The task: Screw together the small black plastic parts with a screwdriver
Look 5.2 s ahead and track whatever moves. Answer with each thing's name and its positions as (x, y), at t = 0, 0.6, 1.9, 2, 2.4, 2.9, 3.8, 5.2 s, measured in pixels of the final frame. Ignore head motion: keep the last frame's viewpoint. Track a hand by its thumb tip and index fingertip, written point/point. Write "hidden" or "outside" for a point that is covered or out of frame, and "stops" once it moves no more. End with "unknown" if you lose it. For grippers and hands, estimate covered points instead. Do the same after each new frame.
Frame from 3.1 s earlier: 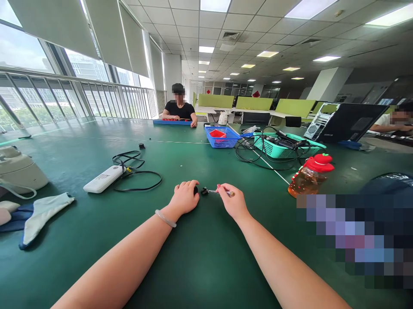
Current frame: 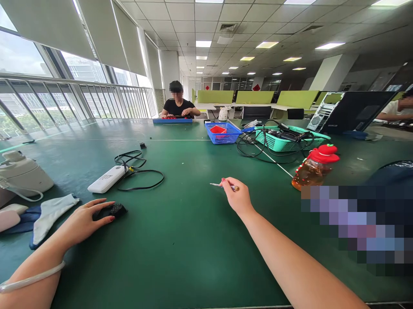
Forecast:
small screwdriver with clear handle: (225, 186) (224, 186) (224, 187) (224, 186) (224, 186) (224, 186) (222, 189) (215, 195)
black plastic frame housing: (106, 212) (114, 207) (110, 210) (110, 211) (110, 213) (109, 213) (169, 205) (200, 187)
round black plastic part: (119, 210) (120, 207) (119, 208) (119, 209) (120, 210) (120, 210) (177, 206) (206, 188)
left hand: (114, 215)/(114, 203) (122, 210)/(125, 198) (119, 211)/(126, 202) (118, 212)/(125, 203) (120, 215)/(127, 204) (120, 214)/(125, 203) (174, 207)/(180, 200) (202, 191)/(208, 181)
right hand: (223, 179)/(221, 189) (222, 180)/(221, 189) (222, 179)/(220, 189) (222, 179)/(220, 189) (222, 180)/(220, 189) (221, 179)/(220, 189) (219, 181)/(219, 192) (210, 192)/(209, 197)

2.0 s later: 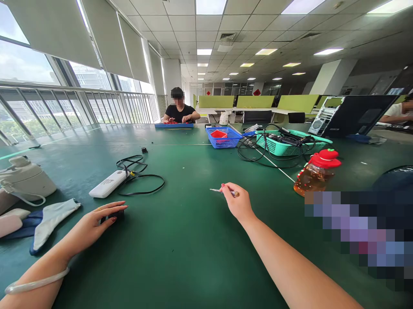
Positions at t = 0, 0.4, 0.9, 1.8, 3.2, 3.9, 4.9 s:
small screwdriver with clear handle: (225, 191) (224, 191) (224, 191) (223, 194) (216, 200) (212, 208) (210, 210)
black plastic frame housing: (110, 216) (111, 217) (110, 218) (170, 210) (201, 192) stops
round black plastic part: (120, 215) (121, 215) (120, 215) (177, 211) (205, 191) stops
left hand: (119, 217)/(126, 207) (121, 220)/(128, 209) (121, 219)/(126, 208) (174, 213)/(180, 206) (203, 196)/(209, 186) stops
right hand: (222, 184)/(221, 195) (222, 185)/(220, 194) (221, 184)/(220, 195) (219, 186)/(219, 197) (210, 197)/(210, 203) (206, 204)/(208, 209) (204, 207)/(207, 212)

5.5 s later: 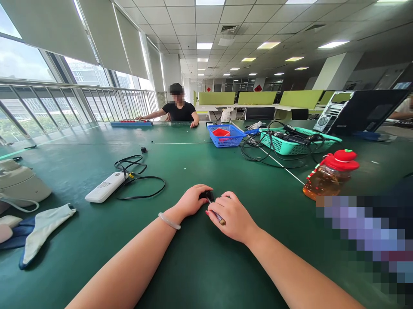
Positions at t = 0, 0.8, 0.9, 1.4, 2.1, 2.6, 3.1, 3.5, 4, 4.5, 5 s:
small screwdriver with clear handle: (217, 215) (218, 209) (218, 209) (224, 201) (229, 199) (231, 199) (230, 203) (225, 207) (230, 200) (234, 200) (235, 194)
round black plastic part: (210, 195) (210, 193) (210, 193) (214, 191) (218, 192) stops
left hand: (205, 199)/(213, 190) (204, 199)/(211, 185) (204, 199)/(210, 184) (207, 200)/(212, 185) (208, 202)/(214, 192) (209, 203)/(214, 191) (210, 205)/(215, 191) (212, 207)/(218, 194) (212, 206)/(218, 194) (208, 193)/(213, 185) (203, 191)/(205, 189)
right hand: (210, 209)/(214, 217) (212, 206)/(214, 213) (212, 206)/(214, 211) (218, 197)/(219, 204) (223, 190)/(224, 202) (225, 188)/(226, 202) (223, 193)/(224, 207) (215, 201)/(219, 214) (223, 191)/(223, 205) (229, 192)/(226, 203) (231, 186)/(229, 197)

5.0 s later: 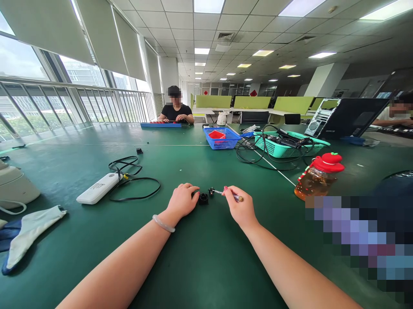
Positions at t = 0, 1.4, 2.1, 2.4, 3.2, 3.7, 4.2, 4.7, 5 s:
small screwdriver with clear handle: (228, 196) (224, 195) (225, 199) (225, 199) (222, 201) (222, 201) (225, 206) stops
black plastic frame housing: (203, 199) (202, 199) (201, 203) (200, 204) (116, 222) (98, 211) (94, 212) (98, 217) (95, 219)
round black plastic part: (212, 192) (212, 192) (207, 202) (204, 204) (124, 218) (101, 226) stops
left hand: (198, 192)/(200, 190) (206, 204)/(208, 187) (208, 207)/(207, 202) (206, 209)/(206, 204) (126, 222)/(127, 215) (102, 212)/(103, 201) (91, 211)/(100, 206) (100, 216)/(103, 213) (101, 216)/(103, 214)
right hand: (225, 187)/(223, 199) (218, 190)/(218, 196) (223, 189)/(222, 203) (224, 189)/(223, 202) (220, 190)/(219, 205) (220, 192)/(219, 205) (223, 190)/(224, 209) (221, 194)/(228, 214) (221, 193)/(228, 213)

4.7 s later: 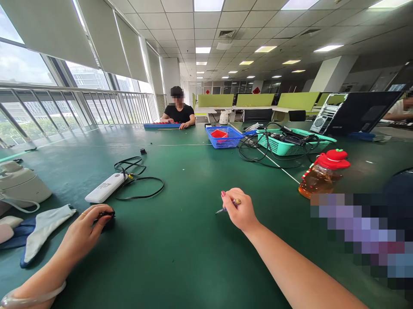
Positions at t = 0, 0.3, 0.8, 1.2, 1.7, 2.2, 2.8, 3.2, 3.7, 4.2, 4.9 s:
black plastic frame housing: (105, 215) (103, 217) (101, 220) (99, 222) (102, 223) (97, 220) stops
right hand: (223, 192)/(230, 211) (223, 191)/(230, 210) (224, 192)/(229, 210) (223, 191)/(229, 210) (223, 191)/(228, 211) (223, 192)/(229, 210) (224, 192)/(229, 210) (224, 192)/(229, 210) (224, 191)/(229, 210) (224, 191)/(229, 210) (234, 189)/(232, 200)

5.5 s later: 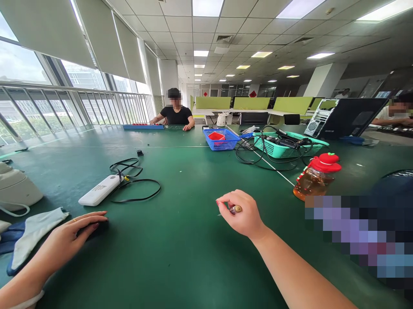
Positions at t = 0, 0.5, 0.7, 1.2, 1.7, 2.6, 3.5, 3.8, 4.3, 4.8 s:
small screwdriver with clear handle: (231, 210) (229, 211) (229, 211) (229, 212) (229, 211) (235, 202) (231, 209) stops
black plastic frame housing: (90, 227) (91, 225) (91, 225) (91, 223) (90, 227) (83, 227) (85, 226) (79, 217) (95, 217) (81, 218)
left hand: (101, 226)/(106, 220) (99, 223)/(103, 212) (97, 224)/(103, 211) (92, 219)/(99, 209) (99, 224)/(106, 217) (92, 220)/(95, 220) (88, 222)/(92, 218) (83, 214)/(90, 210) (97, 220)/(84, 222) (76, 213)/(82, 211)
right hand: (222, 200)/(220, 207) (220, 201)/(221, 212) (220, 200)/(224, 213) (220, 200)/(223, 213) (220, 200)/(224, 213) (238, 182)/(236, 181) (226, 191)/(222, 193) stops

